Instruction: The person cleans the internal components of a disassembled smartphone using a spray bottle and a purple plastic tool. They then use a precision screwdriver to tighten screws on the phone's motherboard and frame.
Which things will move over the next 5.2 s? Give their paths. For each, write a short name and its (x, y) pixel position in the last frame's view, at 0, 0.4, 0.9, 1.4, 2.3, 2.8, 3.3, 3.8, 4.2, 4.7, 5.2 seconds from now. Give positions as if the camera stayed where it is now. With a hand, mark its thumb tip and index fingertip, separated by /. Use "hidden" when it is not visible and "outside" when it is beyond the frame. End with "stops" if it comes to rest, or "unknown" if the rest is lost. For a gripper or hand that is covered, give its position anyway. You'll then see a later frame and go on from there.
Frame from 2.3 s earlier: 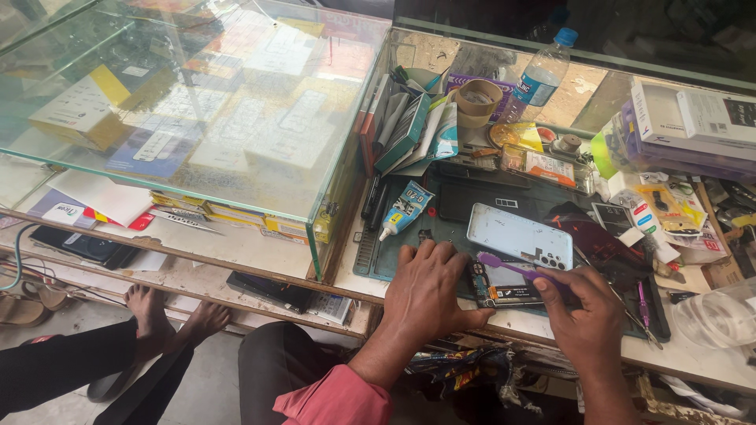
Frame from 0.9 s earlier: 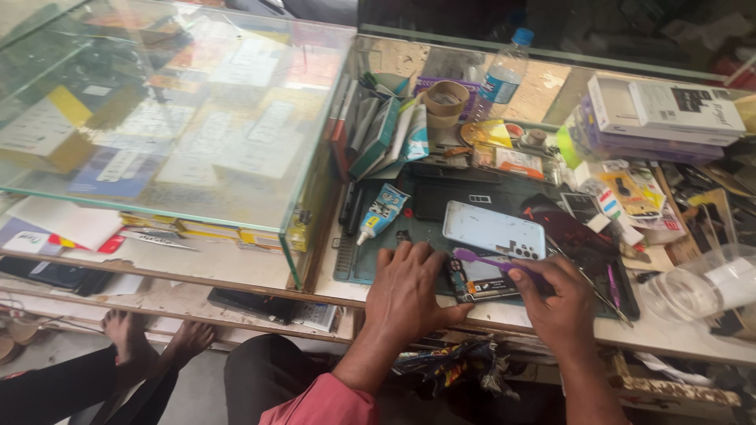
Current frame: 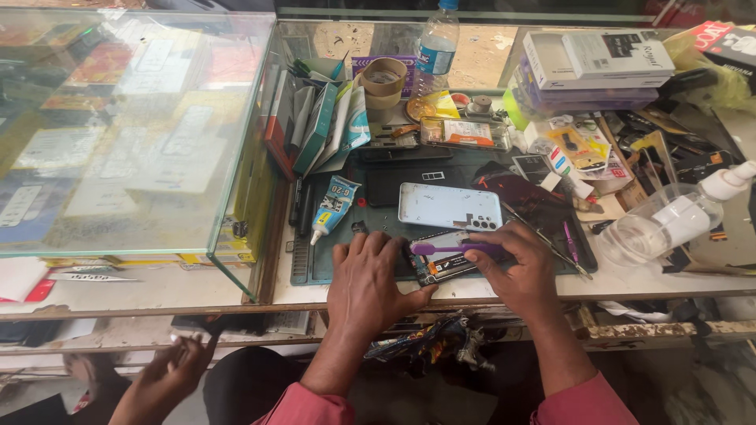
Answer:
purple cleaning brush: (458, 249) (458, 241) (463, 237) (467, 237) (468, 256) (455, 259) (448, 257) (448, 256) (447, 259) (446, 255) (458, 248)
right hand: (465, 254)/(472, 235) (467, 247)/(475, 231) (473, 242)/(482, 231) (474, 244)/(483, 233) (470, 260)/(478, 238) (462, 262)/(477, 251) (451, 259)/(468, 247) (448, 263)/(469, 251) (451, 258)/(475, 248) (448, 260)/(471, 249) (460, 255)/(479, 246)

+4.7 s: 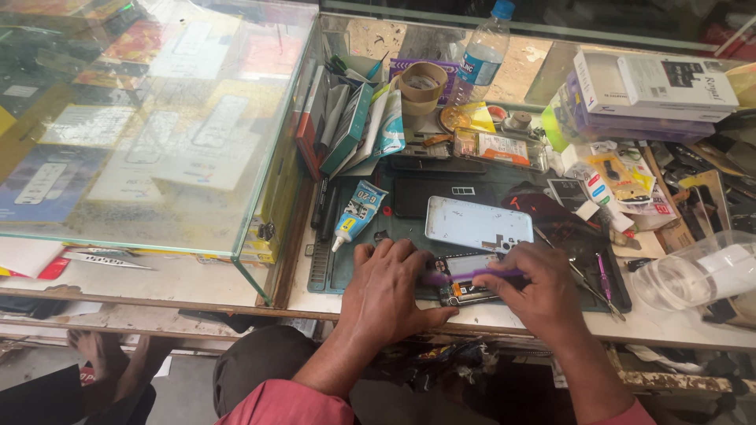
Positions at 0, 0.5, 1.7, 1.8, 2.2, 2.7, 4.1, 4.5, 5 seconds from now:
purple cleaning brush: (474, 275) (487, 268) (479, 276) (478, 281) (480, 274) (479, 273) (570, 215) (559, 221) (555, 220)
left hand: (452, 316)/(425, 261) (453, 317)/(423, 258) (451, 317)/(425, 259) (451, 318)/(423, 259) (450, 317)/(423, 262) (452, 317)/(425, 261) (452, 326)/(423, 253) (390, 260)/(411, 236) (398, 279)/(381, 223)
right hand: (476, 280)/(502, 272) (489, 276)/(509, 269) (485, 284)/(504, 276) (485, 283)/(505, 276) (484, 285)/(510, 278) (484, 280)/(508, 273) (585, 255)/(577, 231) (582, 253)/(579, 233) (576, 255)/(576, 237)

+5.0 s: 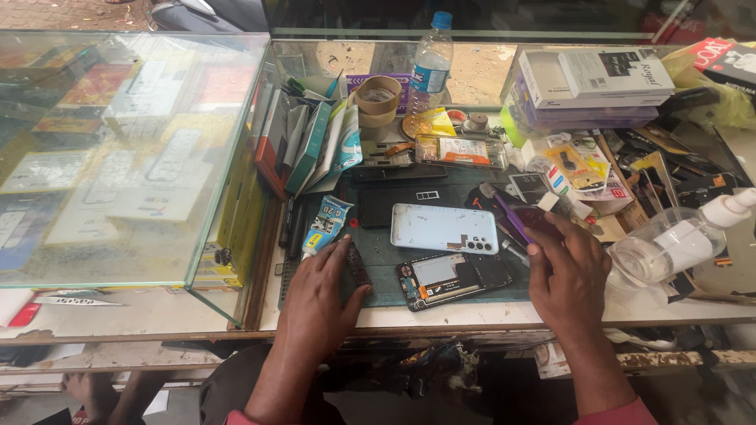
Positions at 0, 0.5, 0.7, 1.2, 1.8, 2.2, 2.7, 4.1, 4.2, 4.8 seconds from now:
small black plastic phone cover piece: (357, 267) (375, 275) (393, 289) (406, 281) (426, 279) (416, 283) (405, 284) (402, 282) (402, 279) (403, 286)
left hand: (364, 289)/(342, 237) (393, 309)/(367, 240) (410, 328)/(384, 249) (409, 292)/(394, 245) (408, 300)/(403, 291) (405, 296)/(398, 284) (399, 302)/(390, 254) (403, 302)/(401, 271) (400, 302)/(401, 271) (395, 312)/(394, 247)
right hand: (530, 248)/(529, 231) (495, 280)/(497, 268) (420, 329)/(424, 305) (423, 293)/(435, 289) (434, 287)/(438, 260) (425, 281)/(425, 253) (408, 280)/(405, 250) (422, 312)/(415, 300) (423, 312)/(419, 303) (418, 316)/(413, 296)

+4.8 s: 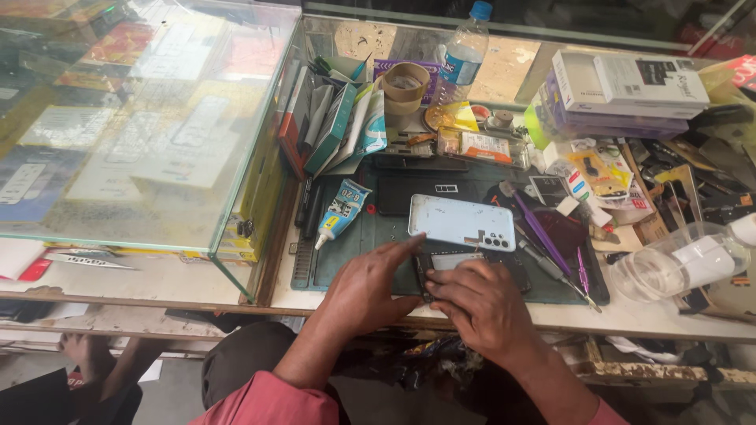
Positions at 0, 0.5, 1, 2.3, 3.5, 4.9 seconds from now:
disassembled black smartphone: (470, 274) (462, 273) (459, 276) (456, 268) (470, 265) (470, 267)
silver precision screwdriver: (549, 266) (549, 266) (549, 266) (549, 266) (549, 266) (572, 256)
left hand: (413, 302)/(417, 237) (422, 300)/(407, 231) (437, 310)/(407, 264) (430, 305)/(405, 250) (440, 308)/(419, 241) (436, 310)/(414, 245)
right hand: (434, 308)/(431, 288) (432, 297)/(425, 266) (435, 303)/(419, 265) (437, 293)/(424, 263) (493, 291)/(476, 271) (561, 262)/(576, 253)

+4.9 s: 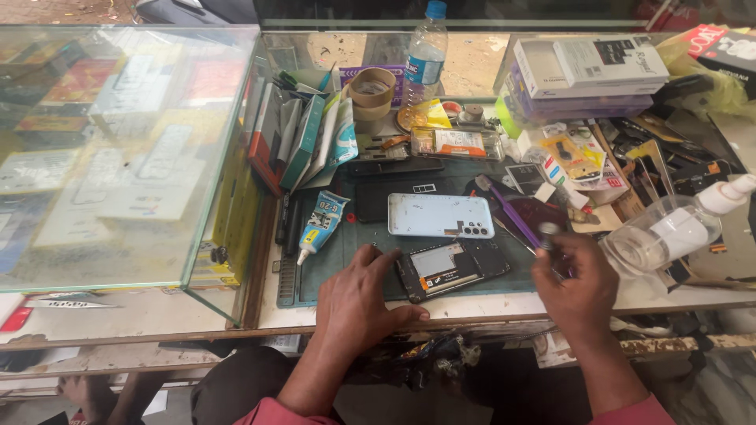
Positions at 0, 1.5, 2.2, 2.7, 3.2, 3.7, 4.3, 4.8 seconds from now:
silver precision screwdriver: (553, 246) (445, 334) (500, 304) (460, 230) (406, 217) (403, 219) (408, 231) (409, 230)
left hand: (422, 315)/(395, 252) (405, 265)/(401, 263) (392, 257)/(390, 254) (361, 257)/(359, 246) (363, 261)/(357, 246) (364, 260)/(358, 245) (368, 256)/(365, 251) (364, 257)/(364, 253)
right hand: (542, 252)/(555, 242) (420, 306)/(422, 299) (465, 277)/(455, 273) (434, 236)/(442, 226) (393, 227)/(406, 197) (395, 231)/(402, 198) (404, 245)/(413, 203) (403, 245)/(412, 204)

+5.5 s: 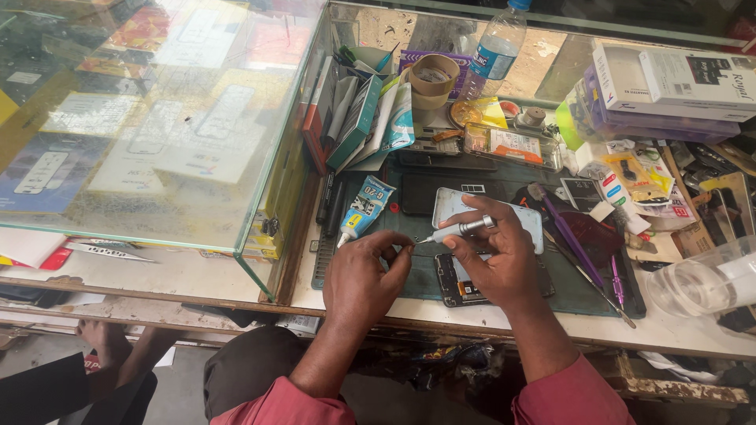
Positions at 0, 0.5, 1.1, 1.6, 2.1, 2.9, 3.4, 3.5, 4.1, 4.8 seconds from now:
silver precision screwdriver: (456, 230) (457, 228) (489, 273) (478, 276) (471, 281) (462, 286) (465, 285) (475, 280) (467, 280) (465, 212)
left hand: (409, 250)/(410, 246) (417, 259)/(418, 249) (440, 289)/(433, 261) (441, 294)/(432, 261) (440, 294)/(431, 261) (437, 293)/(429, 259) (437, 291)/(431, 259) (437, 293)/(429, 261) (439, 291)/(430, 260) (417, 263)/(407, 255)
right hand: (449, 243)/(467, 199) (448, 242)/(470, 192) (484, 285)/(500, 236) (472, 288)/(481, 244) (457, 298)/(470, 255) (459, 302)/(463, 257) (464, 305)/(462, 258) (455, 300)/(458, 255) (461, 294)/(463, 248) (454, 233)/(472, 181)

